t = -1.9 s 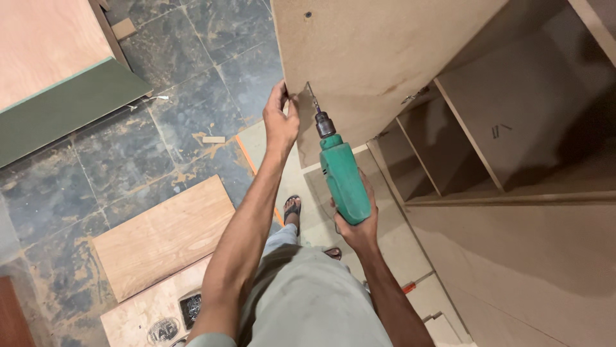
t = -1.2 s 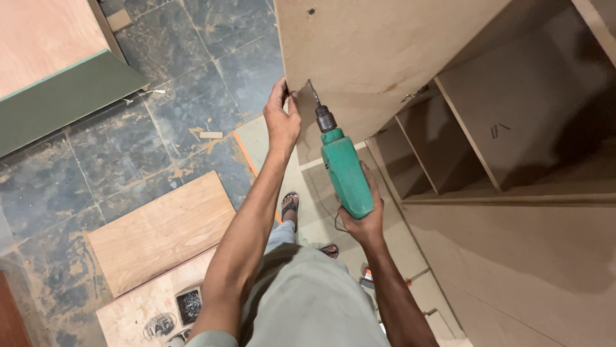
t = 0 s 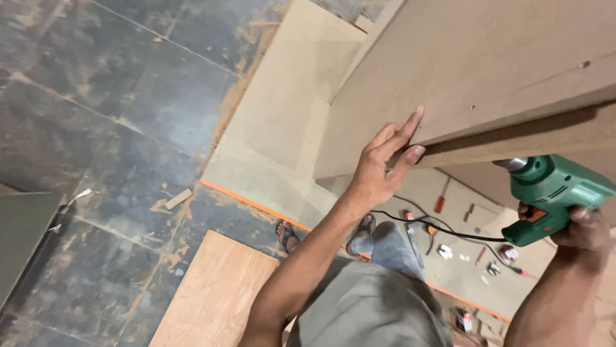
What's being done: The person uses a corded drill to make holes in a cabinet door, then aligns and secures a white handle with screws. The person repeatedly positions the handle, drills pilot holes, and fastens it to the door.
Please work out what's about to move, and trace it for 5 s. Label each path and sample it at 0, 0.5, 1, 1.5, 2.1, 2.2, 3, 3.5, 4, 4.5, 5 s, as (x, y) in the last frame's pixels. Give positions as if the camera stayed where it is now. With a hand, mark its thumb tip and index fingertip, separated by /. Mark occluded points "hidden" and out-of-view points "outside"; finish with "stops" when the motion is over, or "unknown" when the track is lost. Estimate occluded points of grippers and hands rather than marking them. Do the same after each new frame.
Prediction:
green corded drill: (553, 188) (545, 204) (557, 204) (556, 206) (558, 211) (557, 209) (558, 204) (555, 200) (550, 162) (508, 157) (483, 157)
MDF cabinet door with wooden handle: (467, 82) (421, 61) (406, 50) (407, 55) (409, 57) (408, 58) (412, 60) (408, 56) (430, 39) outside outside
left hand: (423, 149)/(421, 109) (418, 134)/(411, 86) (421, 143)/(401, 77) (411, 129)/(406, 82) (412, 128)/(405, 85) (412, 129)/(405, 83) (413, 128)/(406, 84) (417, 129)/(403, 82) (427, 124)/(407, 65) (413, 80)/(392, 45) (404, 72)/(381, 47)
right hand: (578, 213)/(544, 189) (582, 208)/(548, 191) (593, 205)/(559, 182) (587, 219)/(554, 194) (590, 223)/(553, 202) (587, 222)/(555, 197) (583, 219)/(560, 192) (580, 214)/(555, 188) (577, 190)/(536, 183) (498, 197)/(500, 176) (476, 191)/(498, 149)

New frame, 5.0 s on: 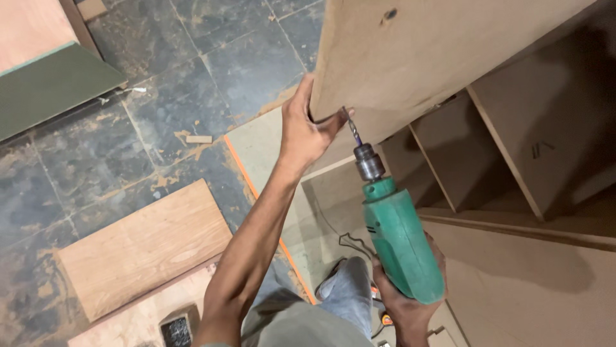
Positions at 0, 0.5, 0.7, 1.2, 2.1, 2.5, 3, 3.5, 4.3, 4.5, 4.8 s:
green corded drill: (398, 236) (396, 232) (400, 231) (394, 216) (398, 214) (399, 225) (393, 233) (391, 217) (391, 218) (394, 227) (394, 221)
MDF cabinet door with wooden handle: (419, 53) (412, 66) (410, 71) (413, 71) (456, 42) (443, 51) (438, 57) (436, 61) (433, 73) (432, 76) (425, 79)
left hand: (350, 114)/(335, 81) (352, 116)/(334, 85) (353, 115)/(335, 85) (352, 109)/(336, 75) (350, 130)/(343, 84) (354, 128)/(345, 94) (349, 126)/(344, 92) (347, 127)/(344, 92) (350, 129)/(344, 92) (347, 131)/(347, 98) (347, 132)/(341, 93)
right hand: (375, 264)/(415, 237) (380, 257)/(430, 226) (383, 255)/(432, 224) (384, 249)/(429, 215) (386, 253)/(409, 217) (387, 261)/(416, 222) (383, 263)/(415, 224) (382, 253)/(417, 212) (383, 257)/(414, 213) (379, 262)/(411, 217) (382, 262)/(420, 213)

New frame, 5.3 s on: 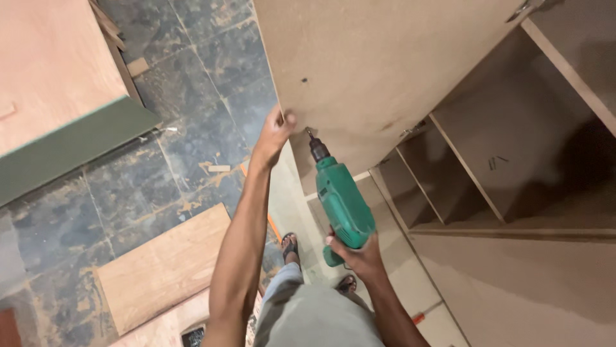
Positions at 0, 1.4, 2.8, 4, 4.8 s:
green corded drill: (342, 198) (342, 199) (346, 200) (371, 206) (455, 234)
MDF cabinet door with wooden handle: (366, 72) (406, 34) (403, 47) (388, 56) (457, 67)
left hand: (300, 118)/(300, 98) (325, 97)/(314, 85) (326, 107)/(315, 98) (329, 88)/(312, 63) (336, 155)/(346, 106)
right hand: (329, 240)/(335, 226) (332, 236)/(346, 203) (347, 238)/(363, 192) (364, 254)/(366, 230) (415, 270)/(436, 239)

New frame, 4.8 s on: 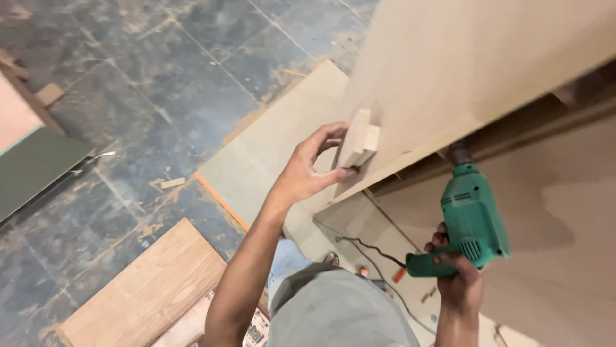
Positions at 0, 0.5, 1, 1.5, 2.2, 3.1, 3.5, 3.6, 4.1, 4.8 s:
green corded drill: (471, 214) (452, 247) (466, 232) (444, 209) (400, 177) (404, 184) (406, 183) (409, 185) (412, 186) (401, 187)
MDF cabinet door with wooden handle: (448, 72) (402, 116) (446, 113) (384, 97) (378, 79) (393, 69) stops
left hand: (353, 174)/(348, 126) (365, 183)/(354, 128) (373, 183)/(370, 136) (333, 147)/(312, 103) (330, 106)/(299, 89) (338, 106)/(312, 90) (334, 105)/(308, 89) (330, 108)/(308, 87) (328, 105)/(308, 86) (298, 78)/(294, 85)
right hand: (447, 257)/(453, 223) (421, 288)/(436, 249) (446, 276)/(448, 239) (443, 257)/(439, 224) (419, 226)/(416, 165) (420, 226)/(424, 168) (419, 230)/(421, 173) (421, 231)/(423, 173) (423, 233)/(426, 174) (417, 236)/(423, 175)

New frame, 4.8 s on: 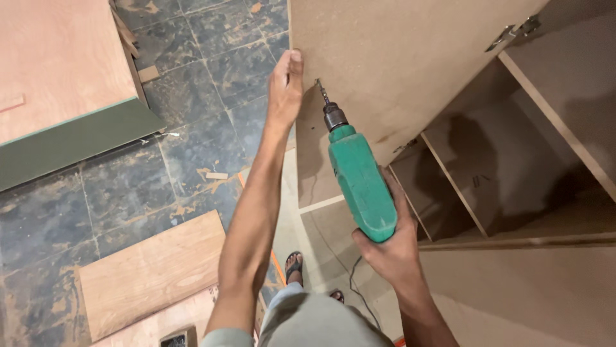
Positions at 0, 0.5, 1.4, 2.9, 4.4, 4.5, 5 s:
green corded drill: (359, 178) (355, 185) (355, 169) (415, 278) (363, 271) (365, 273) (372, 280)
MDF cabinet door with wooden handle: (387, 73) (381, 74) (370, 68) (376, 92) (433, 93) (436, 94) (445, 98)
left hand: (295, 56)/(299, 71) (298, 47)/(303, 65) (298, 55)/(298, 70) (353, 143)/(353, 112) (465, 151)/(466, 144) (465, 139)/(469, 136) (461, 139)/(452, 153)
right hand: (360, 231)/(383, 173) (352, 231)/(377, 175) (365, 219)/(380, 153) (403, 295)/(410, 278) (348, 271)/(363, 270) (348, 272)/(361, 270) (359, 278)/(369, 276)

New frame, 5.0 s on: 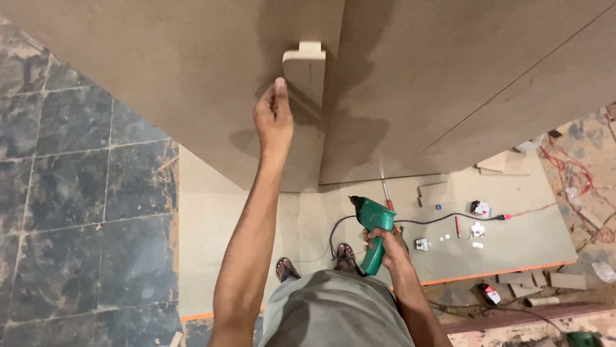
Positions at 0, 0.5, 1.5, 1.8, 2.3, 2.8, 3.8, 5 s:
green corded drill: (375, 222) (381, 213) (377, 225) (325, 256) (296, 271) (308, 254) (334, 270) (316, 236)
MDF cabinet door with wooden handle: (226, 72) (237, 84) (253, 89) stops
left hand: (282, 82)/(290, 96) (295, 75)/(289, 70) (300, 126)/(298, 125) (321, 226)/(327, 238) (297, 247)/(306, 255) (297, 237)/(305, 240) (323, 255)/(321, 258) (303, 214)/(310, 217)
right hand: (370, 235)/(370, 222) (379, 228)/(378, 214) (374, 236)/(374, 225) (337, 288)/(338, 240) (330, 293)/(336, 290) (333, 270)/(330, 270) (352, 297)/(353, 290) (333, 272)/(338, 262)

